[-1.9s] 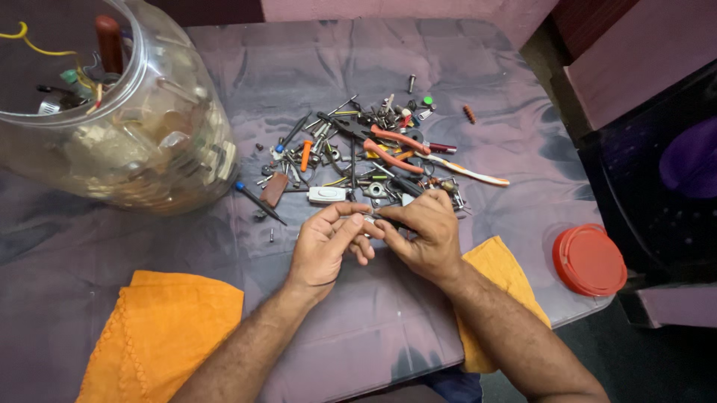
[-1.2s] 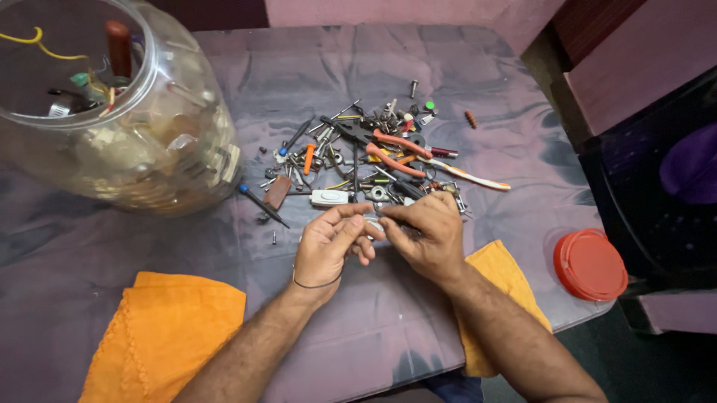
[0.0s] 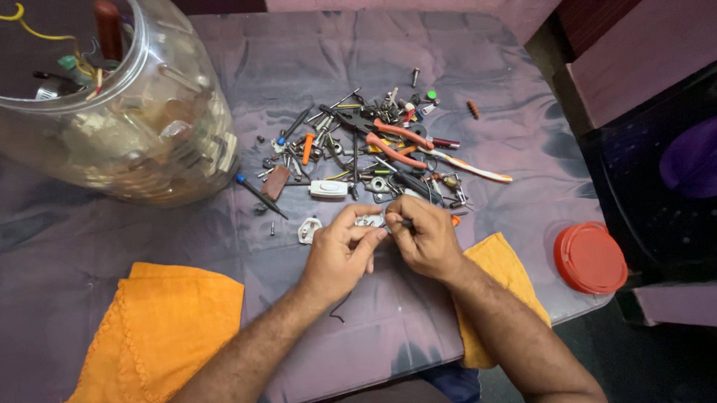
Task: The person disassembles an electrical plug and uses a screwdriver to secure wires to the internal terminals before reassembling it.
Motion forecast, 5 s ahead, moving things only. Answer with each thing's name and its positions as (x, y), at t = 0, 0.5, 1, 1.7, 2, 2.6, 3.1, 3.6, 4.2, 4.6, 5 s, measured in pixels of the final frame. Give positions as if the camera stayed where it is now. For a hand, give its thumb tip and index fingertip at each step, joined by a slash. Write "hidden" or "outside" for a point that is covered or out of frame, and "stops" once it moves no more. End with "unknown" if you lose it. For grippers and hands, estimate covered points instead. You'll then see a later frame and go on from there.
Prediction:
thin black wire: (339, 305) (333, 306) (322, 312) (308, 304) (309, 305) (359, 311) (368, 290) (359, 287) (384, 235) (384, 243) (391, 243)
small black screwdriver: (406, 223) (418, 216) (406, 228) (416, 221) (406, 223) (406, 224) (417, 223) (422, 207) (427, 217) stops
left hand: (381, 233)/(379, 213) (374, 230)/(378, 226) (377, 231)/(382, 230) (374, 226)/(382, 226) (378, 231)/(383, 230) (383, 238)/(395, 241) (392, 248)/(392, 253) (388, 242)/(384, 244) (390, 243)/(396, 245) (394, 253)/(385, 251) (396, 251)/(406, 251)
right hand: (390, 216)/(396, 219) (398, 206)/(394, 213) (386, 220)/(393, 222) (391, 227)/(389, 208) (391, 223)/(396, 222) (397, 214)/(415, 234) (401, 220)/(414, 242) (419, 208)/(416, 227) (397, 233)/(398, 232) (392, 242)/(393, 239) (401, 238)/(400, 239)

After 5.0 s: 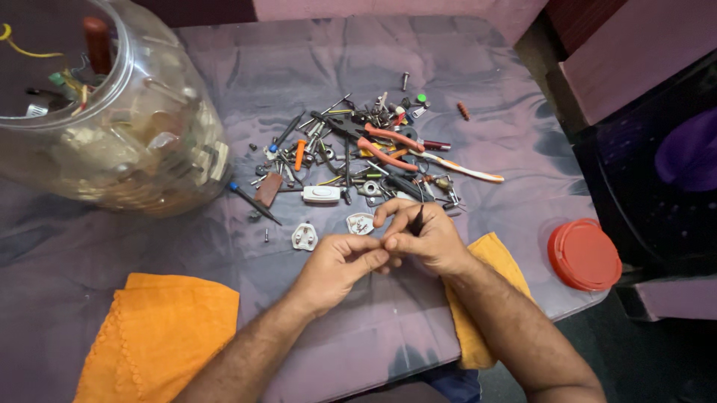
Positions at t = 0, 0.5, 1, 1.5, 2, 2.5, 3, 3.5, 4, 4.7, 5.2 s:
thin black wire: (382, 246) (378, 254) (386, 284) (354, 293) (352, 280) (397, 239) (392, 287) (412, 265) stops
small black screwdriver: (418, 222) (414, 225) (416, 223) (414, 217) (401, 230) (434, 198) (423, 201) (423, 204) (419, 200) hidden hidden
white plug base with pins: (305, 237) (305, 237) (305, 237) (305, 237) (305, 237) (305, 237) (305, 235) (322, 222) (320, 233) (317, 239) (316, 239)
left hand: (387, 254)/(397, 253) (387, 260)/(399, 255) (388, 261)/(386, 260) (379, 253)/(377, 250) (360, 234)/(360, 217) (307, 242)/(303, 212) (306, 245)/(308, 218) (326, 236)/(320, 204) (323, 247)/(316, 218) (327, 261)/(313, 222) (325, 260)/(313, 222)
right hand: (391, 241)/(391, 242) (389, 246)/(390, 247) (389, 244)/(389, 243) (395, 228)/(382, 227) (376, 242)/(378, 223) (412, 204)/(409, 202) (400, 210)/(405, 210) (395, 212)/(397, 212) (393, 204)/(398, 195) (330, 183)/(328, 172) (337, 189)/(340, 174)

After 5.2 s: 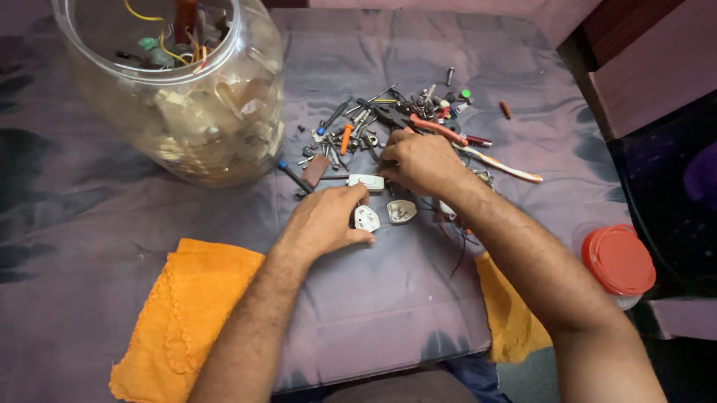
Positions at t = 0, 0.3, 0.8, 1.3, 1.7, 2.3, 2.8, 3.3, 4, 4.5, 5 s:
small black screwdriver: hidden hidden hidden hidden (444, 160) (451, 171) (449, 179) (443, 190) (436, 192) (428, 195) (424, 199)
white plug base with pins: (366, 219) (367, 218) (368, 217) (370, 213) (375, 207) stops
short yellow wire: hidden hidden hidden (397, 154) (418, 166) (405, 184) (396, 174) (391, 180) (400, 181) (396, 187) (391, 189)
left hand: (370, 241)/(361, 205) (371, 241)/(361, 204) (372, 242)/(361, 203) (373, 234)/(364, 199) (398, 219)/(383, 185) (387, 194)/(385, 191) (370, 178)/(372, 179) (366, 176)/(367, 176) (366, 182)/(365, 179) (376, 185)/(376, 181) (376, 184)/(374, 180)
right hand: (384, 175)/(387, 162) (384, 170)/(384, 163) (388, 171)/(389, 165) (397, 137)/(390, 142) (428, 162)/(415, 139) (421, 177)/(424, 173) (419, 177)/(420, 173) (416, 188)/(413, 187) (420, 187)/(418, 188) (405, 198)/(410, 183) (403, 197)/(405, 192)

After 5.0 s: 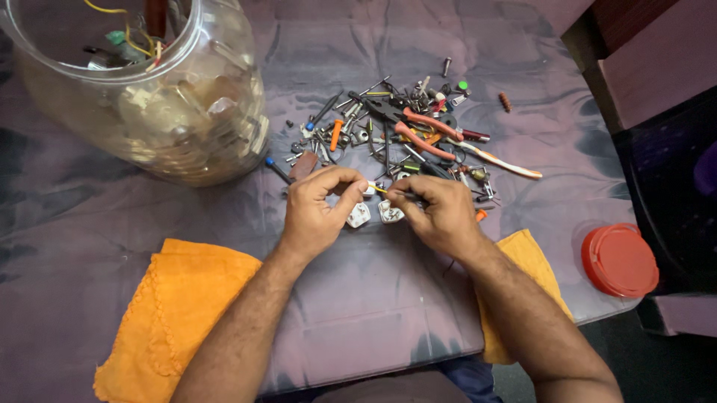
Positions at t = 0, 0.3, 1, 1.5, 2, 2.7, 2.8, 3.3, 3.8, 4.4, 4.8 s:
small black screwdriver: (414, 199) (410, 201) (438, 185) (436, 200) (426, 210) (420, 206) (420, 205) (414, 207) (411, 207) (411, 214) (483, 164)
white plug base with pins: (358, 215) (358, 215) (365, 208) (371, 185) (373, 185) (378, 190) (378, 190) (379, 184) (380, 181) (375, 181) (366, 181)
short yellow wire: (379, 189) (380, 190) (404, 167) (393, 185) (382, 190) (378, 191) (379, 191) (383, 187) (384, 181) (376, 185) (367, 183)
left hand: (362, 184)/(360, 180) (363, 185)/(360, 183) (358, 228)/(356, 194) (367, 208)/(359, 173) (371, 206)/(361, 173) (378, 209)/(367, 177) (378, 211)/(366, 178) (379, 208)/(374, 168) (375, 200)/(380, 163) (374, 196)/(379, 165) (366, 190)/(370, 167)
right hand: (392, 197)/(394, 191) (391, 199)/(391, 193) (413, 177)/(413, 171) (402, 195)/(407, 187) (395, 202)/(399, 196) (392, 203)/(398, 194) (392, 203)/(399, 193) (390, 203)/(393, 191) (389, 203)/(388, 188) (394, 208)/(383, 188) (462, 148)/(453, 139)

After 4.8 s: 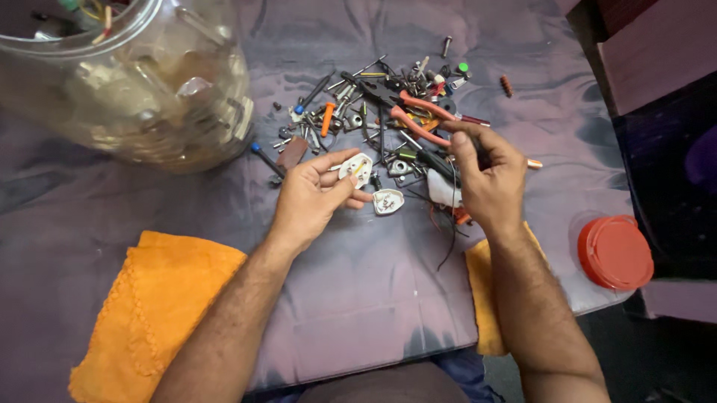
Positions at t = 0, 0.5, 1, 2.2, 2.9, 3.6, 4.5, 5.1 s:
small black screwdriver: (479, 151) (451, 168) (436, 175) (405, 200) (415, 181) (411, 180) (414, 180) (417, 180)
white plug base with pins: (355, 170) (357, 173) (363, 177) (368, 174) (374, 172) (368, 166) (372, 167) (378, 168)
short yellow wire: (356, 170) (360, 173) (366, 177) (368, 175) (376, 173) hidden hidden (379, 171)
left hand: (355, 178)/(360, 152) (355, 180)/(358, 167) (359, 184)/(362, 171) (364, 180)/(368, 168) (370, 179)/(375, 163) (365, 179)/(367, 156) (368, 179)/(373, 157) (371, 182)/(378, 160)
right hand: (457, 134)/(448, 124) (428, 164)/(428, 158) (421, 183)/(421, 170) (393, 205)/(399, 197) (388, 176)/(392, 166) (388, 171)/(394, 164) (390, 171)/(397, 166) (395, 170)/(402, 165)

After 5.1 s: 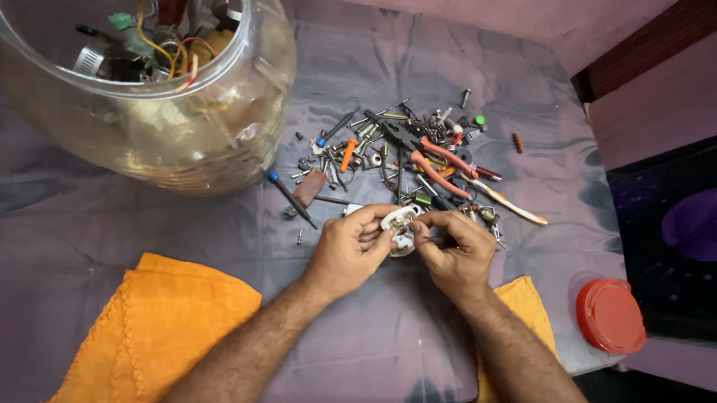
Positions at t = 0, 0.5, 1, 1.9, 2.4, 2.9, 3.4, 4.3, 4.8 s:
small black screwdriver: (437, 236) (440, 240) (440, 241) (452, 236) (456, 225) (394, 274) (386, 270) (392, 281) (410, 271)
white plug base with pins: (399, 219) (401, 219) (402, 217) (400, 223) (381, 209) (384, 209) (388, 213) (388, 210) (377, 202)
short yellow wire: (400, 223) (402, 222) (402, 221) (402, 223) (382, 210) (385, 208) (389, 212) (388, 211) (379, 202)
tiny metal screw: (410, 223) (416, 223) (418, 223) (378, 305) (352, 356) stops
left hand: (391, 233)/(400, 211) (391, 233)/(399, 211) (392, 230)/(400, 208) (396, 230)/(404, 213) (376, 217)/(382, 199) (381, 216)/(386, 202) (386, 219)/(391, 203) (385, 218)/(388, 201) (375, 208)/(377, 193)
right hand: (415, 224)/(423, 219) (416, 225)/(424, 220) (417, 224)/(425, 220) (432, 219)/(436, 220) (433, 215)/(438, 214) (372, 267)/(383, 249) (373, 261)/(378, 244) (375, 264)/(378, 249) (384, 258)/(390, 245)

